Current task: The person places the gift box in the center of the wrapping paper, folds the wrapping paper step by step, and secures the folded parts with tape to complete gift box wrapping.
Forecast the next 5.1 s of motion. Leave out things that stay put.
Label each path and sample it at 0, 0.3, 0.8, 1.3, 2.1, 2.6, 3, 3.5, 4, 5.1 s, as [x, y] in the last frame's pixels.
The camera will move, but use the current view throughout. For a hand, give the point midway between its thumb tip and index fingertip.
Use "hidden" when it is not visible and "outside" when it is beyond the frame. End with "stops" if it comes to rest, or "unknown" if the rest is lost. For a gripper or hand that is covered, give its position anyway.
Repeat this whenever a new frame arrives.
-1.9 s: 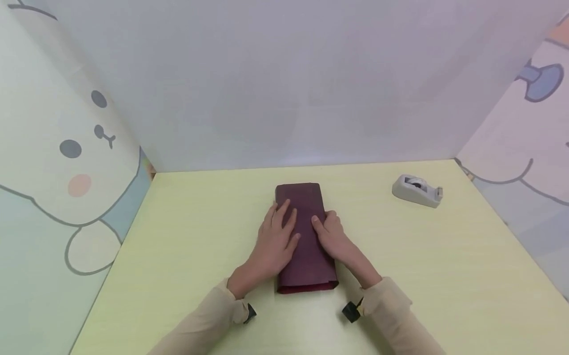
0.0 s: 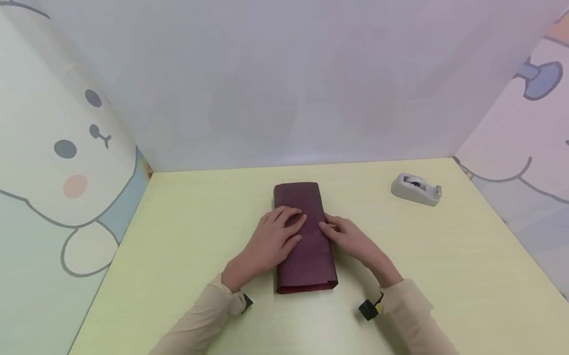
gray tape dispenser: [416, 189] [416, 189] [416, 189] [416, 189] [414, 188] [415, 190] [413, 191] [404, 197] [397, 202] [397, 202]
right hand: [320, 219] [321, 219] [320, 214] [346, 206] [422, 185] [426, 189] [425, 191] [415, 203] [414, 204] [414, 210]

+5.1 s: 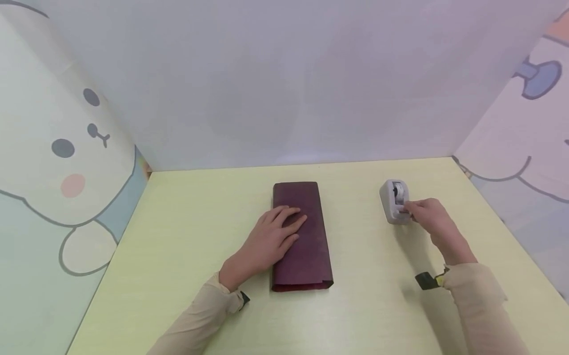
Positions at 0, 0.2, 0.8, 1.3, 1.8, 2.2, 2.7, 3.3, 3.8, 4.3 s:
piece of clear tape: [403, 206] [402, 208] [405, 215] [404, 215] [405, 222] [406, 219] [391, 211] [336, 214] [313, 222] [313, 222]
right hand: [412, 209] [412, 209] [411, 222] [409, 223] [411, 232] [410, 225] [394, 216] [335, 202] [312, 205] [308, 207]

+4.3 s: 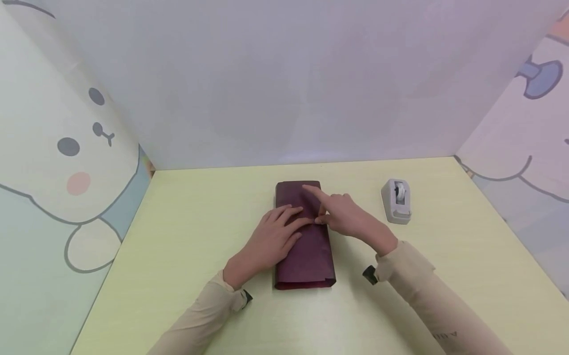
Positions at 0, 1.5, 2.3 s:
right hand: [310, 206] [320, 219] [322, 211]

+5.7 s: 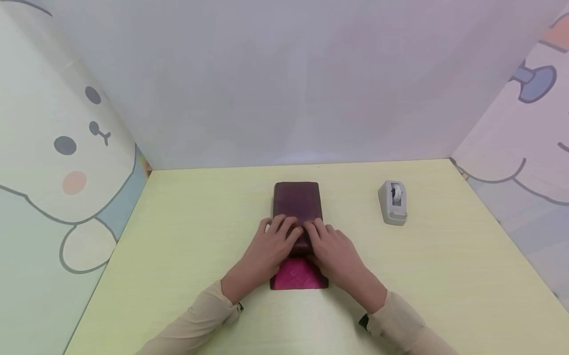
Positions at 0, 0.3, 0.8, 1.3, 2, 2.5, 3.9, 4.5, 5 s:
left hand: [290, 243] [289, 245] [288, 245] [295, 246] [299, 246] stops
right hand: [307, 242] [307, 243] [307, 244] [307, 243] [304, 245] [305, 247] [322, 266] [324, 280] [326, 284]

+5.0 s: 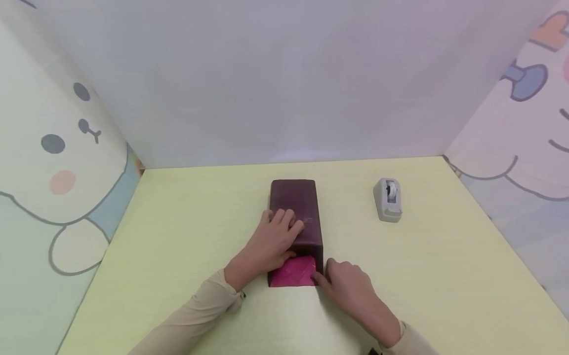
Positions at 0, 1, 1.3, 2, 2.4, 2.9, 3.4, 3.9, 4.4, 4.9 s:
right hand: [323, 282] [318, 265] [322, 266] [323, 281] [322, 282] [324, 286] [323, 280] [322, 279] [311, 276] [310, 272]

